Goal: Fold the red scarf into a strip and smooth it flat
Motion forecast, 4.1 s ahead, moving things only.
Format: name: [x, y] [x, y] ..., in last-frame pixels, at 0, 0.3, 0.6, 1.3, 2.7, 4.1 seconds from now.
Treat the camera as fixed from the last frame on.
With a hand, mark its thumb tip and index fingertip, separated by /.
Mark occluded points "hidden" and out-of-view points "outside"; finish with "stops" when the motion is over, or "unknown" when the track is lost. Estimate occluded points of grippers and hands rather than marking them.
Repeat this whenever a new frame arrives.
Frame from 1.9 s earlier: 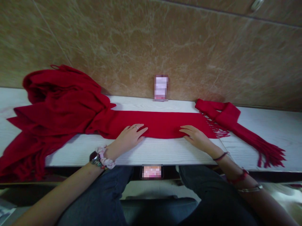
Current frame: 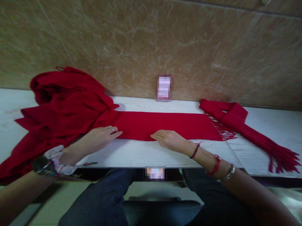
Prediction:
left hand: [110, 135]/[121, 134] [109, 132]/[119, 133] [100, 133]/[111, 135] [98, 132]/[109, 134] [150, 127]/[149, 117] [156, 123]/[156, 116]
right hand: [158, 140]/[152, 138] [141, 145]/[139, 138] [146, 139]/[142, 138] [183, 134]/[174, 132] [162, 134]/[164, 121] unknown

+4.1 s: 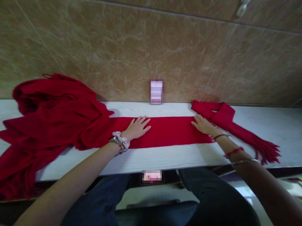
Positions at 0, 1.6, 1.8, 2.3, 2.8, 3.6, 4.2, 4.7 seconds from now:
red fringed scarf: [151, 132] [143, 132] [145, 132] [148, 132] [148, 132] [150, 132] [151, 132] [147, 132]
left hand: [150, 127]/[150, 119] [122, 127]/[123, 121] [121, 128]/[123, 121] [135, 122]/[135, 115] [139, 124]/[139, 117] [147, 125]/[148, 119] [150, 135]/[150, 126] [129, 146]/[138, 144]

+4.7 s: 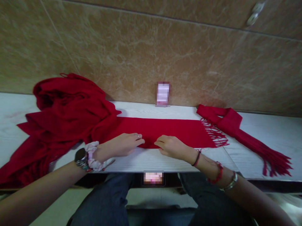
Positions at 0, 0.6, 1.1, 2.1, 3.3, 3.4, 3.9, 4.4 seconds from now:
left hand: [134, 145]/[143, 144] [140, 143]/[142, 145] [131, 145]/[139, 148] [150, 134]/[148, 123] [157, 125]/[155, 119] [157, 123]/[154, 116] [153, 123]/[151, 117] [121, 112]/[121, 106]
right hand: [159, 149]/[155, 147] [159, 144]/[159, 146] [159, 148]/[156, 147] [153, 138]/[154, 126] [195, 119]/[195, 114] [192, 116]/[190, 110] [182, 121]/[180, 119] [151, 131]/[149, 121]

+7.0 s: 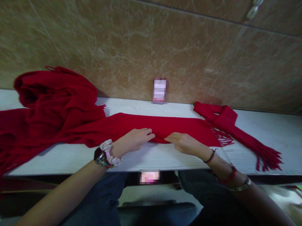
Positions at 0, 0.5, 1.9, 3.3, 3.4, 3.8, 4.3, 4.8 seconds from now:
red fringed scarf: [145, 129] [145, 128] [145, 129] [142, 131] [142, 131] [140, 131] [139, 130] [138, 129]
left hand: [144, 139]/[153, 138] [148, 138]/[151, 140] [137, 142]/[154, 143] [157, 129]/[157, 121] [154, 130]/[154, 121] [151, 127]/[152, 120] [154, 124]/[155, 118] [164, 127]/[165, 120]
right hand: [174, 143]/[164, 141] [170, 140]/[171, 144] unknown

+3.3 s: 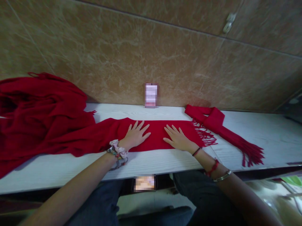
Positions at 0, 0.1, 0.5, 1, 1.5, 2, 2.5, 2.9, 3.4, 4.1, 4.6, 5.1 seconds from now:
red fringed scarf: [135, 136] [134, 136] [133, 136] [132, 135] [130, 134] stops
left hand: [150, 133]/[149, 125] [147, 134]/[147, 125] [143, 131]/[144, 124] [146, 128]/[148, 122] [156, 131]/[157, 124] stops
right hand: [164, 139]/[164, 128] [169, 136]/[170, 126] [173, 128]/[175, 120] [179, 126]/[180, 121] [184, 132]/[180, 133] [177, 129]/[174, 131] [178, 124]/[175, 125] [191, 124]/[189, 126] [194, 135]/[193, 138] [192, 138]/[191, 140] [196, 142]/[195, 146] [198, 147]/[198, 151]

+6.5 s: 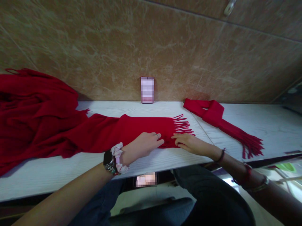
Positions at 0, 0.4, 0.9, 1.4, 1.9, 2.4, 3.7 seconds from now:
left hand: [156, 143]/[161, 143] [160, 144]/[163, 144] [159, 142]/[162, 143] [160, 141]/[162, 141] [158, 144]/[165, 142] [167, 140]/[172, 140] [165, 127]/[165, 117]
right hand: [178, 144]/[175, 148] [178, 144]/[177, 148] [174, 146]/[170, 144] [174, 144]/[170, 144] [178, 144]/[176, 147] [180, 144]/[177, 146] [184, 138]/[177, 139]

